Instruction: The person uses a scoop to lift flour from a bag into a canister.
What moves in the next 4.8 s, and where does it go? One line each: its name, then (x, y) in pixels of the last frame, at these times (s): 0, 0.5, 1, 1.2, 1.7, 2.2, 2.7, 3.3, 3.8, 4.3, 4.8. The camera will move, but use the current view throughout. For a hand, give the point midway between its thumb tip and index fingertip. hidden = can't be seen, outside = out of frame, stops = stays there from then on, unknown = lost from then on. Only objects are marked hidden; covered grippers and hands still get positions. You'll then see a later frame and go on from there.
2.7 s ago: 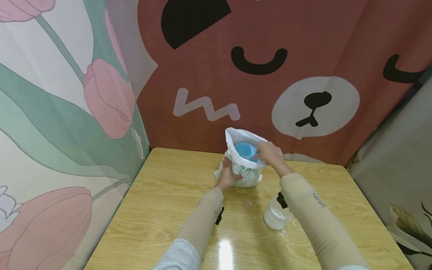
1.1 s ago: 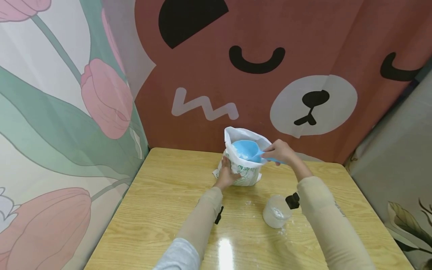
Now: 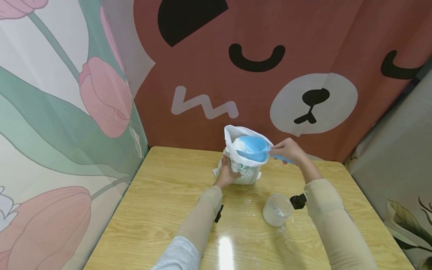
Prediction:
blue plastic scoop: (257, 148) (259, 147) (260, 145) (264, 144) (275, 147) (287, 154) (298, 164) (306, 176) (307, 192) (308, 199) (307, 201)
right hand: (270, 152) (274, 153) (277, 152) (281, 152) (293, 154) (307, 163) (318, 174) (325, 186) (327, 201) (328, 209) (326, 211)

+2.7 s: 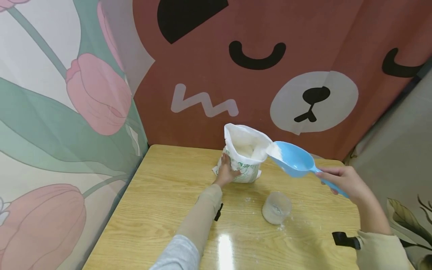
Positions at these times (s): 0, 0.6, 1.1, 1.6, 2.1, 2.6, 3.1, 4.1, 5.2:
blue plastic scoop: (298, 162) (306, 174) (308, 190) (308, 198) (308, 200) (306, 201) (305, 200) (302, 199) (301, 199)
right hand: (318, 172) (326, 185) (327, 200) (328, 207) (326, 209) (324, 210) (323, 209) (320, 207) (318, 207)

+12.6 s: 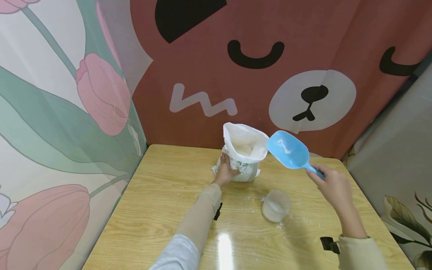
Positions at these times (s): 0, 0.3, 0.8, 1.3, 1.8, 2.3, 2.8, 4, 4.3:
blue plastic scoop: (293, 154) (286, 148) (275, 142) (261, 141) (251, 142) (249, 140) (247, 137) (245, 143) (245, 146)
right hand: (312, 169) (304, 164) (291, 154) (278, 150) (266, 153) (263, 149) (256, 148) stops

